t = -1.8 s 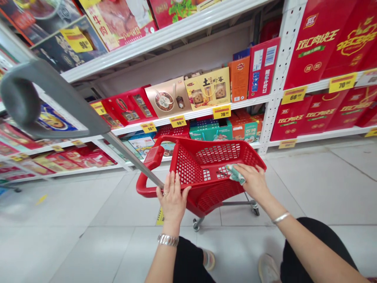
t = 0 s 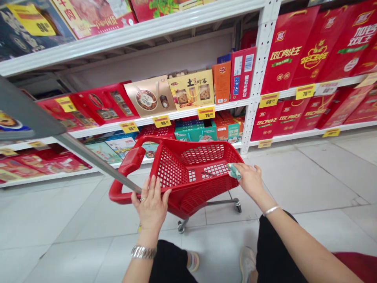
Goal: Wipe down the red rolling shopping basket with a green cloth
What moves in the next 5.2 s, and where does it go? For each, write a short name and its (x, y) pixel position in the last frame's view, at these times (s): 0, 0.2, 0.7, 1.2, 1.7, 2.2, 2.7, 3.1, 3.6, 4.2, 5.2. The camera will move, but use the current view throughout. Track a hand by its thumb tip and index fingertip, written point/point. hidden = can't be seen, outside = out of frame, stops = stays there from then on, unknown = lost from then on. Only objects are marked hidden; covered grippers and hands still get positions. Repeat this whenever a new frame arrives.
green cloth: (234, 171) (205, 176) (193, 187) (216, 180) (205, 183) (184, 189) (208, 178) (178, 187) (203, 173) (177, 182) (221, 176)
left hand: (167, 189)/(161, 176) (168, 188)/(162, 176) (153, 199)/(154, 184) (138, 200)/(130, 189) (144, 195)/(134, 183) (147, 195)/(135, 184) (147, 194)/(139, 185) (147, 193)/(138, 185) (147, 192)/(141, 186) (146, 193)/(139, 186) (143, 192)/(137, 186)
right hand: (240, 175)/(229, 166) (214, 178)/(203, 169) (201, 188)/(189, 181) (226, 182)/(213, 174) (213, 182)/(201, 176) (194, 189)/(180, 182) (216, 178)/(204, 172) (189, 189)/(175, 182) (209, 175)/(199, 168) (186, 185)/(175, 177) (227, 178)/(217, 170)

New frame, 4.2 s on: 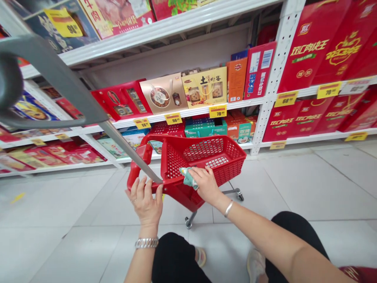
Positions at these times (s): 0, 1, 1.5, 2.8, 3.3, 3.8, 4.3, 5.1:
red rolling shopping basket: (193, 165) (195, 169) (200, 168) (195, 171) (189, 171) (189, 172) (188, 173) (183, 172)
green cloth: (188, 178) (232, 174) (234, 184) (246, 194) (196, 191) (237, 191) (228, 202) (220, 202)
left hand: (160, 185)/(154, 179) (157, 184)/(152, 178) (180, 188)/(172, 177) (175, 187)/(168, 180) (171, 187)/(164, 182) (171, 186)/(160, 180) (178, 187)/(158, 179) (170, 183)/(155, 175)
right hand: (198, 181)/(186, 172) (238, 176)/(228, 168) (245, 188)/(232, 176) (258, 199)/(240, 183) (203, 194)/(193, 185) (249, 197)/(234, 183) (239, 209)/(225, 193) (233, 208)/(218, 194)

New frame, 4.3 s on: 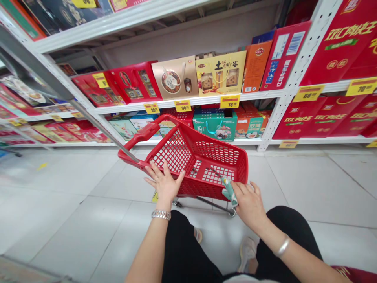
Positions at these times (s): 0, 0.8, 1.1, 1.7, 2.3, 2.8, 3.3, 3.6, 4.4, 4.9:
red rolling shopping basket: (193, 160) (188, 159) (190, 157) (190, 158) (190, 156) (188, 154) (185, 155) (184, 157) (186, 154) (193, 160)
green cloth: (229, 191) (221, 190) (208, 181) (224, 192) (213, 188) (204, 182) (219, 193) (223, 183) (207, 181) (245, 177)
left hand: (182, 171)/(164, 162) (175, 168)/(161, 158) (189, 171)/(172, 163) (186, 170)/(171, 163) (194, 172)/(181, 163) (192, 171)/(180, 163) (187, 173)/(176, 164) (185, 173)/(175, 165) (196, 172)/(183, 166) (176, 167)/(168, 156)
right hand: (240, 198)/(227, 183) (233, 197)/(220, 183) (219, 189)/(208, 176) (236, 199)/(221, 185) (226, 194)/(212, 183) (217, 189)/(205, 175) (229, 196)/(217, 189) (236, 190)/(220, 179) (221, 187)/(207, 174) (259, 180)/(243, 172)

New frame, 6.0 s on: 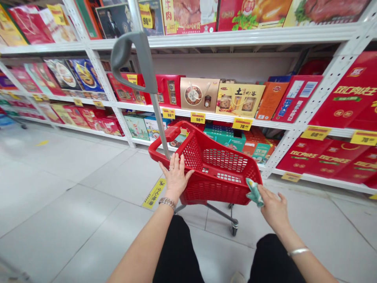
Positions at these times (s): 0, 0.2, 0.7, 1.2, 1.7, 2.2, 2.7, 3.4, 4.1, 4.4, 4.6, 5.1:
green cloth: (254, 193) (239, 184) (210, 180) (247, 186) (189, 177) (211, 184) (240, 190) (232, 180) (199, 181) (220, 187) (233, 189) (240, 192)
left hand: (191, 168)/(183, 156) (192, 168)/(183, 155) (189, 169)/(180, 157) (188, 172)/(178, 160) (183, 174)/(176, 160) (184, 175)/(175, 160) (183, 175)/(174, 160) (184, 174)/(175, 161) (180, 174)/(175, 160) (180, 174)/(174, 161) (180, 174)/(175, 161) (179, 170)/(174, 157)
right hand: (265, 202)/(253, 186) (248, 192)/(239, 177) (218, 187)/(210, 173) (255, 194)/(245, 178) (196, 182)/(190, 169) (217, 193)/(211, 177) (247, 199)/(240, 182) (234, 184)/(231, 172) (205, 188)/(198, 175) (226, 193)/(219, 179) (240, 195)/(232, 181) (247, 199)/(240, 185)

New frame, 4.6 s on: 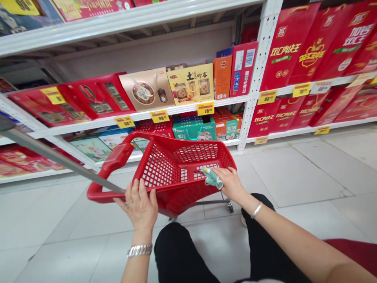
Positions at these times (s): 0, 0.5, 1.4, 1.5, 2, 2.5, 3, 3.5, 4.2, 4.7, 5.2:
red rolling shopping basket: (178, 173) (178, 171) (182, 168) (180, 168) (177, 165) (179, 166) (178, 168) (176, 169) (174, 170) (180, 171) (184, 167)
green cloth: (213, 178) (220, 178) (196, 219) (197, 221) (223, 185) (207, 214) (223, 189) (214, 201) (221, 180) (221, 192) (199, 214)
left hand: (153, 189)/(142, 178) (150, 186)/(141, 174) (173, 182)/(163, 173) (170, 182)/(161, 173) (175, 179)/(165, 168) (171, 184)/(164, 172) (169, 186)/(163, 173) (167, 187)/(162, 173) (165, 189)/(160, 175) (162, 185)/(159, 169) (170, 193)/(157, 188)
right hand: (220, 182)/(209, 171) (228, 182)/(218, 172) (212, 221)/(191, 212) (213, 221)/(192, 214) (237, 186)/(219, 180) (223, 216)/(199, 208) (236, 186)/(217, 183) (228, 201)/(207, 195) (232, 179)/(215, 175) (233, 193)/(216, 187) (211, 213)/(195, 209)

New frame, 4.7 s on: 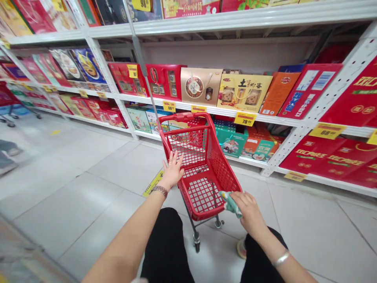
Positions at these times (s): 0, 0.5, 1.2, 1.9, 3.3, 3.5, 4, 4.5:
red rolling shopping basket: (199, 165) (205, 163) (216, 163) (216, 162) (222, 167) (224, 169) (222, 172) (219, 172)
green cloth: (231, 204) (203, 211) (233, 189) (192, 197) (207, 183) (184, 182) (218, 184) (286, 179)
left hand: (180, 169)/(183, 155) (184, 180)/(175, 170) (193, 177)/(187, 160) (182, 176)/(172, 171) (181, 167)/(173, 161) (180, 166)/(174, 160) (179, 164)/(175, 157) (180, 165)/(174, 157)
right hand: (243, 211)/(227, 196) (214, 217)/(201, 205) (243, 193)/(229, 183) (198, 196)/(189, 191) (216, 183)/(203, 174) (189, 181)/(182, 175) (225, 186)/(215, 178) (301, 182)/(283, 170)

